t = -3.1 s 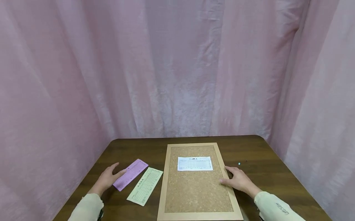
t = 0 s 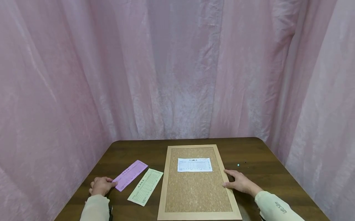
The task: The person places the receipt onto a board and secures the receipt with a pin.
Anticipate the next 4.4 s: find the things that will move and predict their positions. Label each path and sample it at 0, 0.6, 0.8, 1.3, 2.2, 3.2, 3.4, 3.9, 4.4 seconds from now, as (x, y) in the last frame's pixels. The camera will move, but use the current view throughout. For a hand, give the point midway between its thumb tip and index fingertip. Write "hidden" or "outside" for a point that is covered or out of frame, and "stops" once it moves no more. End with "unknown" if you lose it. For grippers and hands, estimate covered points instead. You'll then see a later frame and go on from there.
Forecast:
pink paper receipt: (130, 175) (132, 177) (132, 176) (132, 176) (132, 168) (135, 159) (137, 157) (144, 153) (150, 151)
left hand: (114, 182) (112, 179) (112, 177) (114, 178) (115, 170) (123, 157) (126, 155) (133, 150) (141, 148)
right hand: (221, 176) (221, 176) (221, 176) (221, 176) (221, 176) (221, 173) (218, 169) (212, 165) (211, 164)

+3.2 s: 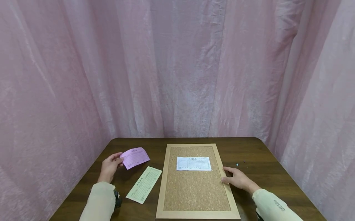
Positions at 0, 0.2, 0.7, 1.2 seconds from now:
pink paper receipt: (135, 157) (137, 156) (143, 152) (150, 151)
left hand: (122, 155) (125, 153) (132, 148) (140, 146)
right hand: (220, 172) (218, 168) (212, 164) (210, 163)

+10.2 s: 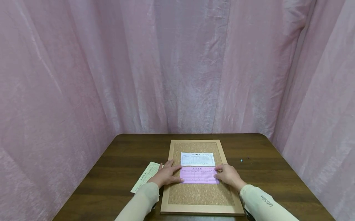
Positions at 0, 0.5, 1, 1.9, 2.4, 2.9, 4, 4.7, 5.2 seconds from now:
right hand: (213, 173) (213, 172) (213, 172) (214, 173) (221, 167) (239, 154) (240, 160) stops

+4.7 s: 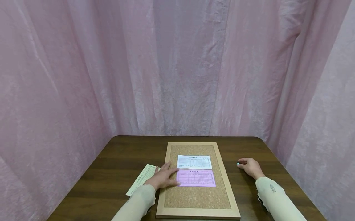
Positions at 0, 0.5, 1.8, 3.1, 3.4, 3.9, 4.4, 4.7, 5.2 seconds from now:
light blue push pin: (238, 163) (238, 163) (238, 163) (238, 164) (238, 165) (237, 165) (237, 163) (235, 161) (229, 159)
right hand: (236, 163) (235, 163) (236, 163) (235, 163) (235, 164) (235, 164) (235, 163) (233, 161) (227, 158)

